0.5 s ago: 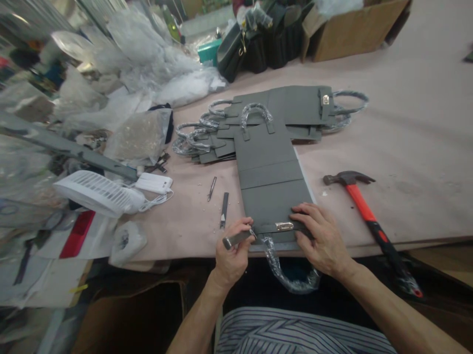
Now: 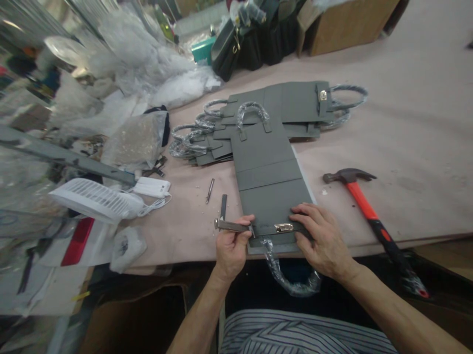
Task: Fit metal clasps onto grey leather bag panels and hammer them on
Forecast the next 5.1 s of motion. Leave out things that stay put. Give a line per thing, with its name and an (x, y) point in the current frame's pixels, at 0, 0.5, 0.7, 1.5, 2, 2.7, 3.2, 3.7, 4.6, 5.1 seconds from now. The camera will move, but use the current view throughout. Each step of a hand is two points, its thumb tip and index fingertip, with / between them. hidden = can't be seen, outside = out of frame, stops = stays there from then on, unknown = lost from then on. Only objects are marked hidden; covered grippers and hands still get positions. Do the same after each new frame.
red and black claw hammer: (373, 220) (373, 220) (373, 220) (373, 220) (373, 220) (373, 220) (373, 220) (373, 220) (374, 218) (429, 219)
silver two-pronged punch: (234, 226) (238, 227) (243, 229) (237, 224) (239, 223) (243, 230) (248, 230) (249, 228) (251, 226) (257, 228)
left hand: (247, 230)/(250, 225) (250, 230)/(252, 226) (253, 232)/(255, 227) (250, 229)/(252, 226) (251, 229)/(253, 227) (253, 233)/(256, 229) (255, 233)/(258, 230) (255, 232)/(258, 229) (255, 232)/(260, 227) (258, 232)/(264, 226)
right hand: (299, 231)/(290, 220) (299, 232)/(289, 220) (299, 232)/(289, 220) (300, 231)/(290, 220) (299, 232)/(289, 220) (298, 231)/(290, 220) (298, 232)/(290, 221) (299, 233)/(291, 222) (373, 226)/(372, 219) (418, 221)/(396, 234)

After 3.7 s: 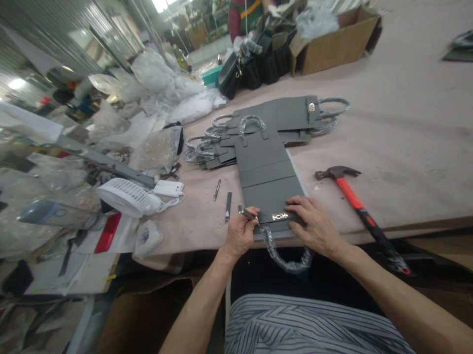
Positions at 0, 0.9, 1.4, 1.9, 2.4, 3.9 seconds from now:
red and black claw hammer: (361, 210) (362, 208) (375, 191) outside (324, 225) (364, 209)
silver two-pronged punch: (248, 213) (251, 211) (256, 213) (258, 212) (258, 215) (240, 204)
left hand: (255, 219)/(257, 216) (255, 219)/(259, 215) (258, 220)/(262, 214) (257, 220)/(263, 215) (258, 220)/(263, 216) (257, 208)/(257, 206)
right hand: (293, 221)/(286, 211) (359, 214)/(358, 208) (357, 188)/(352, 203) (375, 211)/(374, 224) (324, 234)/(341, 238) (306, 221)/(303, 208)

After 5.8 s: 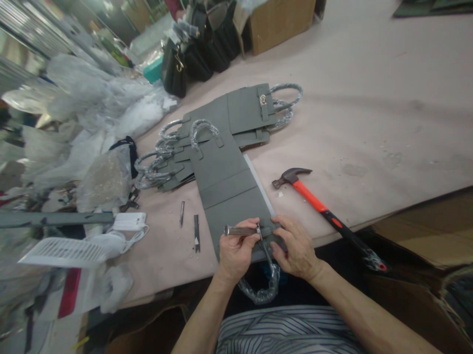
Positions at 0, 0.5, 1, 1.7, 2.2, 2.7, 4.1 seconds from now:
silver two-pronged punch: (242, 231) (245, 229) (247, 235) (241, 232) (248, 232) (245, 232) (258, 236)
left hand: (256, 233)/(256, 229) (256, 232)/(260, 229) (257, 235)/(259, 231) (255, 232)/(257, 229) (258, 232)/(260, 229) (258, 233)/(259, 231) (262, 235)/(266, 231)
right hand: (275, 243)/(271, 234) (275, 243)/(272, 234) (276, 243)/(272, 234) (275, 243)/(272, 235) (276, 243)/(273, 235) (284, 246)/(278, 240) (328, 220)/(331, 209)

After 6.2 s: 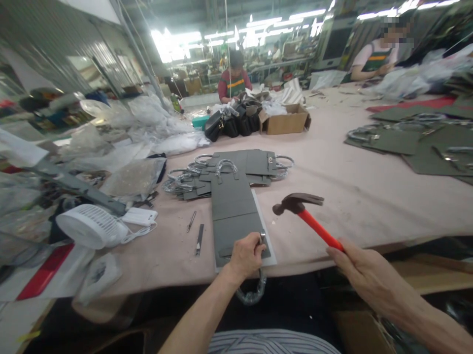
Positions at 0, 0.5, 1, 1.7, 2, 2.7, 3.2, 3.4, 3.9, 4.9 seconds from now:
red and black claw hammer: (336, 245) (301, 239) stops
silver two-pronged punch: (263, 239) (262, 240) (224, 240) (178, 240) stops
dark flat steel punch: (200, 239) (200, 239) (200, 239) (200, 239) (200, 239) (200, 239) (200, 239) (198, 233) (210, 240) (227, 247)
grey leather strap with metal clasp: (226, 253) (226, 253) (226, 253) (241, 249) (241, 254) hidden hidden hidden hidden hidden
right hand: (322, 251)/(334, 265) (271, 251)/(267, 233) (263, 257)/(259, 240) (262, 247)/(257, 250) (265, 250)/(256, 253) (257, 252)/(252, 252) (253, 250)/(253, 253) stops

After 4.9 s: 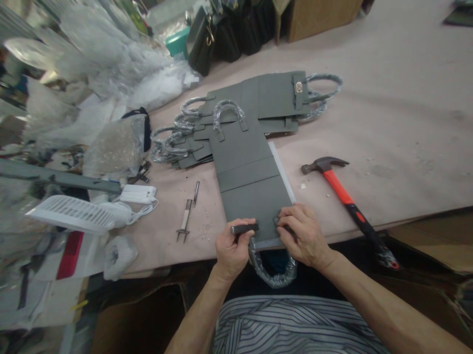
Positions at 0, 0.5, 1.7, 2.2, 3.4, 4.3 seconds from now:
dark flat steel punch: (245, 228) (240, 236) (245, 243) (248, 246) (251, 238) (249, 234)

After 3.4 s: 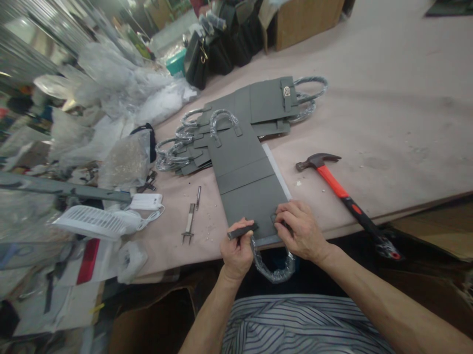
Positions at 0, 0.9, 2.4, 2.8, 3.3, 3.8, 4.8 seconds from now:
dark flat steel punch: (242, 230) (241, 227) (248, 219) (248, 222) (245, 220) (248, 220) (251, 219)
left hand: (248, 230)/(248, 227) (246, 227)/(248, 225) (252, 222)/(256, 220) (251, 224)/(256, 222) (249, 223)/(253, 221) (250, 222)/(254, 221) (254, 224)/(257, 222)
right hand: (278, 222)/(278, 226) (278, 223)/(278, 226) (279, 222)/(278, 225) (278, 222)/(278, 225) (278, 222)/(277, 225) (278, 222)/(277, 226) (338, 212)/(343, 209)

